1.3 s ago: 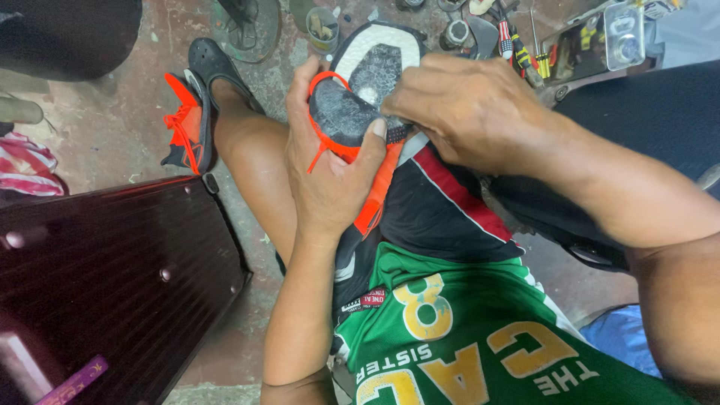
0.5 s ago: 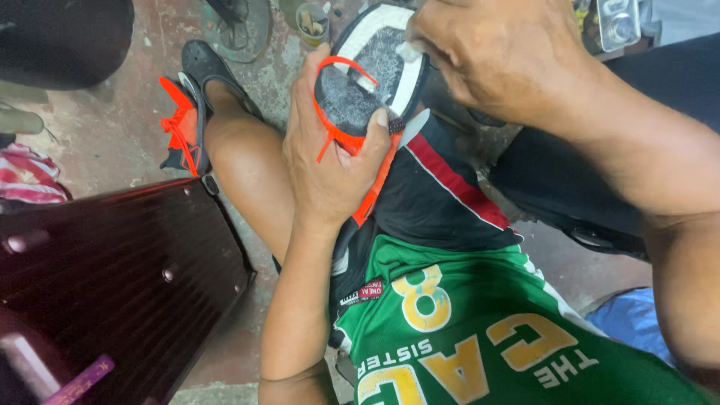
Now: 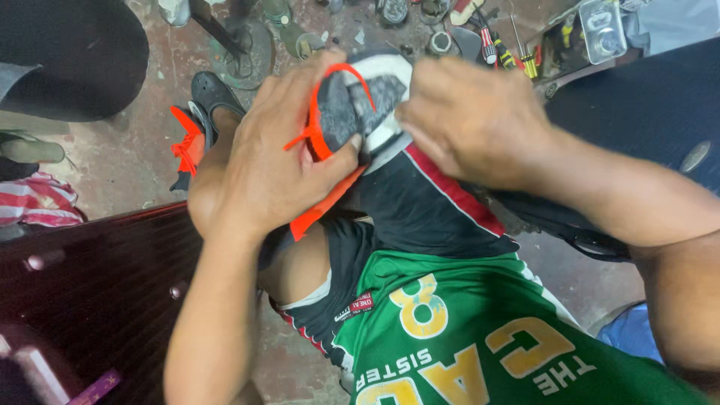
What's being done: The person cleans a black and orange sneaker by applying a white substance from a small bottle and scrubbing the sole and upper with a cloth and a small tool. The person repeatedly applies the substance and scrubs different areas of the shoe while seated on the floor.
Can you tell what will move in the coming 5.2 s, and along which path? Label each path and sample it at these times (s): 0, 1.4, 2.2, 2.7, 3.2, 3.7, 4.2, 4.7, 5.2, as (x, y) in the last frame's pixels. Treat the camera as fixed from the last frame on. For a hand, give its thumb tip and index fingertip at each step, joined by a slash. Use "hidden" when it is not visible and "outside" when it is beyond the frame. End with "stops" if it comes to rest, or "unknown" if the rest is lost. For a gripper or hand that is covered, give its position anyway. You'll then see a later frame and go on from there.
black and orange sneaker with loose sole: (351, 124) (308, 156) (309, 170) (316, 169) (332, 177) (330, 181) (333, 175) stops
small white cloth wad: (401, 113) hidden hidden hidden hidden hidden (352, 134) (345, 141) (351, 144)
left hand: (351, 148)/(331, 60) (363, 163)/(349, 164) (372, 178)/(348, 179) (362, 180)/(334, 145) (387, 208)/(379, 189) (387, 197)/(381, 194) (391, 208)/(384, 190) (393, 209)/(384, 190) (399, 205)/(389, 182)
right hand: (417, 132)/(421, 120) (356, 111)/(368, 101) (367, 124)/(358, 115) (386, 130)/(369, 123) (374, 134)/(377, 129) (348, 143)/(332, 131) (391, 152)/(385, 148) (353, 143)/(343, 138) (378, 147)/(370, 136)

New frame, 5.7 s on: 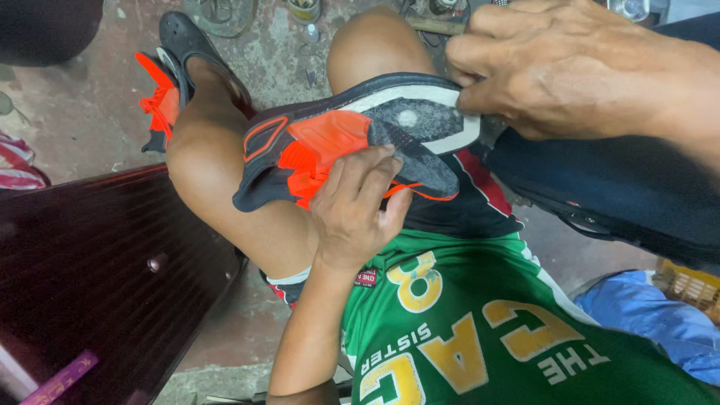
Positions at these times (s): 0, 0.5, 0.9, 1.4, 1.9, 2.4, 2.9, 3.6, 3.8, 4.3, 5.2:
black and orange sneaker with loose sole: (351, 144) (347, 151) (339, 160) (341, 162) (340, 159) (341, 156) (343, 152) (348, 143) (341, 151) stops
small white cloth wad: (365, 122) (371, 125) (371, 134) (371, 139) (371, 145) (371, 150) (394, 183) (380, 166) (376, 161) (375, 155) (374, 145)
left hand: (404, 187)/(395, 164) (433, 208)/(388, 180) (385, 184)/(376, 183) (383, 190)/(376, 198) (387, 185)/(379, 197) (372, 180)/(381, 196) (366, 175)/(381, 187) (360, 170)/(383, 179) (355, 166)/(379, 178) (351, 165)/(367, 179) (356, 167)/(371, 182)
right hand: (517, 121)/(476, 108) (396, 128)/(389, 119) (408, 141)/(391, 127) (402, 150)/(391, 135) (378, 147)/(358, 130) (406, 155)/(387, 146) (407, 169)/(399, 164) (431, 223)/(408, 213) (418, 160)/(397, 152) (414, 203)/(403, 190) (423, 175)/(406, 158)

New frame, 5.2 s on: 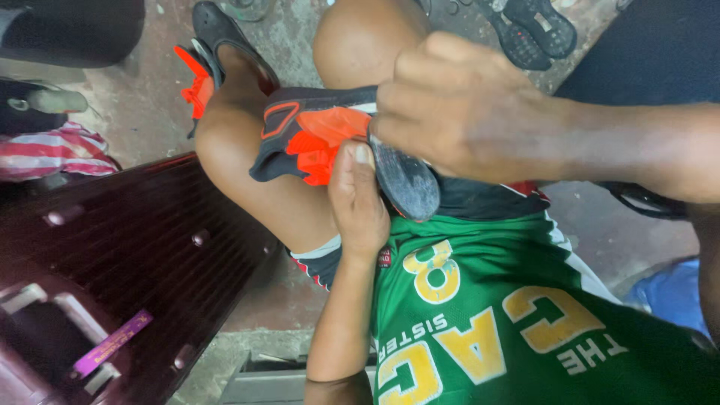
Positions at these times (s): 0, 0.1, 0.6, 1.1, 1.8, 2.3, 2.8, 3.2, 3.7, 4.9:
black and orange sneaker with loose sole: (343, 137) (338, 140) (340, 140) (350, 146) (340, 134) (378, 129) (314, 95) (319, 92) (353, 88) (394, 46)
small white cloth wad: (370, 134) (370, 133) hidden hidden (377, 170) (428, 94) outside outside outside (394, 32)
small translucent plastic bottle: (341, 12) (341, 12) (341, 12) (341, 12) (341, 12) (341, 12) (341, 12) (341, 12) (341, 12) (393, 30)
left hand: (361, 155)/(378, 169) (362, 154)/(377, 171) (360, 152)/(381, 163) (354, 150)/(377, 168) (342, 135)/(365, 149) (447, 181)/(408, 165) (305, 152)/(297, 150) (298, 123)/(289, 127) (360, 94)/(343, 94) (398, 57)/(386, 47)
right hand: (422, 161)/(403, 145) (408, 138)/(395, 123) (415, 191)/(398, 174) (417, 187)/(395, 173) (417, 191)/(388, 177) (442, 96)/(446, 86) outside outside outside (398, 30)/(393, 29)

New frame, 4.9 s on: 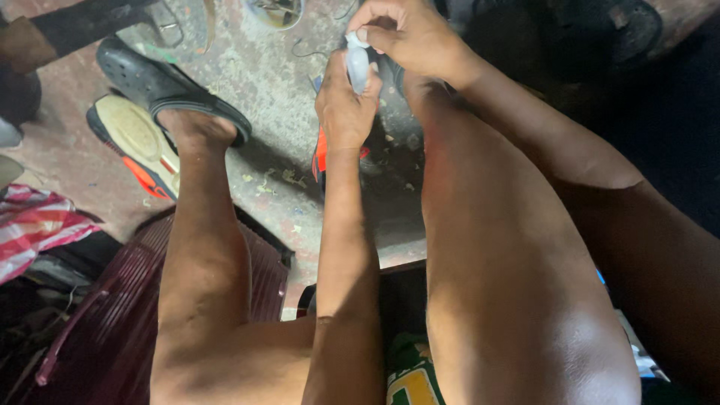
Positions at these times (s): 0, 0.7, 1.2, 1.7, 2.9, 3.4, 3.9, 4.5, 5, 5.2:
black and orange sneaker with loose sole: (325, 152) (325, 152) (325, 152) (325, 152) (325, 152) (355, 217) outside outside outside outside
small white cloth wad: (357, 38) (368, 46) (365, 52) (365, 52) (385, 28) (472, 215) outside outside outside outside
small translucent plastic bottle: (357, 68) (363, 78) (360, 82) (358, 83) (243, 42) stops
left hand: (373, 67)/(352, 53) (376, 77)/(357, 82) (372, 81)/(353, 85) (372, 82)/(352, 86) (388, 110)/(350, 88) (343, 219)/(351, 199) outside outside outside outside
right hand: (363, 34)/(353, 32) (370, 40)/(366, 41) (365, 44)/(362, 43) (365, 48)/(363, 46) (388, 22)/(381, 22) (526, 70)/(517, 66) outside outside outside outside

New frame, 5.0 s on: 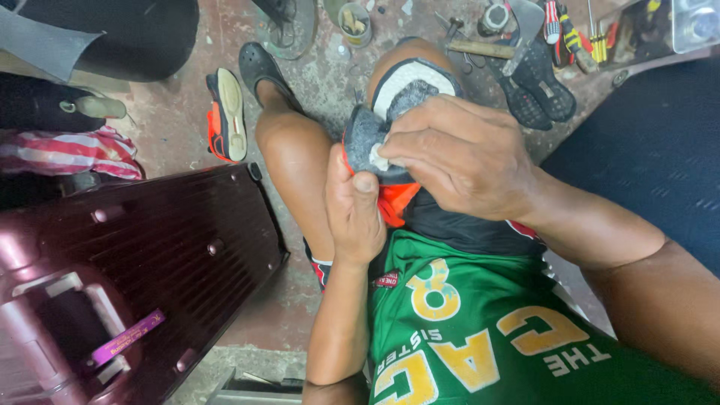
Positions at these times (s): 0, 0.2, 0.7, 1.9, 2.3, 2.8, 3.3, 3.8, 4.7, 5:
black and orange sneaker with loose sole: (388, 133) (386, 141) (393, 138) (386, 141) (371, 141) (379, 141) (374, 138) (364, 140) (368, 146) (367, 145)
small white cloth wad: (379, 158) (381, 149) (389, 150) (416, 151) (378, 151) (404, 151) (395, 128) (380, 141) (398, 151) (385, 154)
left hand: (363, 182)/(376, 151) (347, 157)/(371, 126) (348, 143)/(378, 132) (371, 154)/(365, 125) (341, 161)/(347, 120) (343, 158)/(356, 125) (404, 161)/(366, 143) (371, 158)/(361, 132) (366, 165)/(371, 150) (368, 163)/(376, 148)
right hand: (402, 157)/(391, 144) (404, 151)/(393, 140) (409, 160)/(393, 147) (432, 159)/(417, 148) (394, 182)/(378, 161) (425, 177)/(404, 158) (418, 135)/(401, 124) (402, 156)/(386, 137) (409, 158)/(402, 148) (416, 171)/(391, 147)

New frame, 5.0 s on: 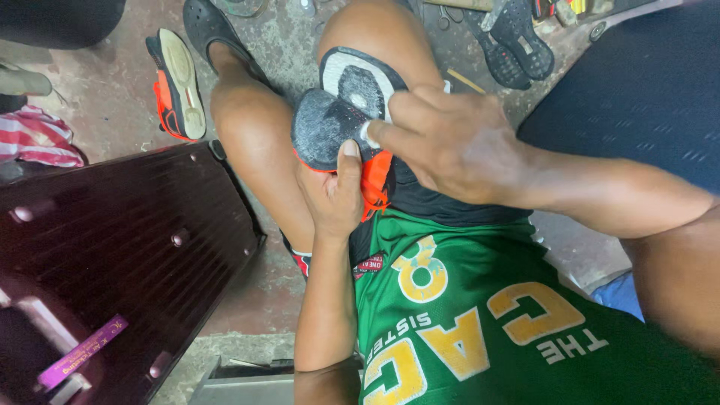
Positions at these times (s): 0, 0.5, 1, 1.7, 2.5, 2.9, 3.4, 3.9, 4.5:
black and orange sneaker with loose sole: (349, 121) (356, 123) (358, 121) (362, 119) (371, 115) (372, 116) (374, 114) (369, 119) (369, 107)
small white cloth wad: (369, 133) (369, 142) (389, 119) (393, 118) (396, 112) (398, 109) (391, 125) (385, 140) (349, 131)
left hand: (351, 143)/(358, 125) (350, 147)/(365, 124) (346, 147)/(363, 122) (345, 148)/(357, 121) (367, 150)/(379, 126) (367, 149)/(376, 124) (366, 150)/(380, 132) (366, 156)/(370, 123) (381, 156)/(384, 130)
right hand: (404, 151)/(376, 124) (401, 158)/(375, 134) (424, 143)/(395, 121) (431, 134)/(412, 114) (431, 143)/(410, 118) (432, 126)/(414, 107) (430, 90)/(439, 81) (401, 145)/(381, 127) (374, 145)/(359, 129)

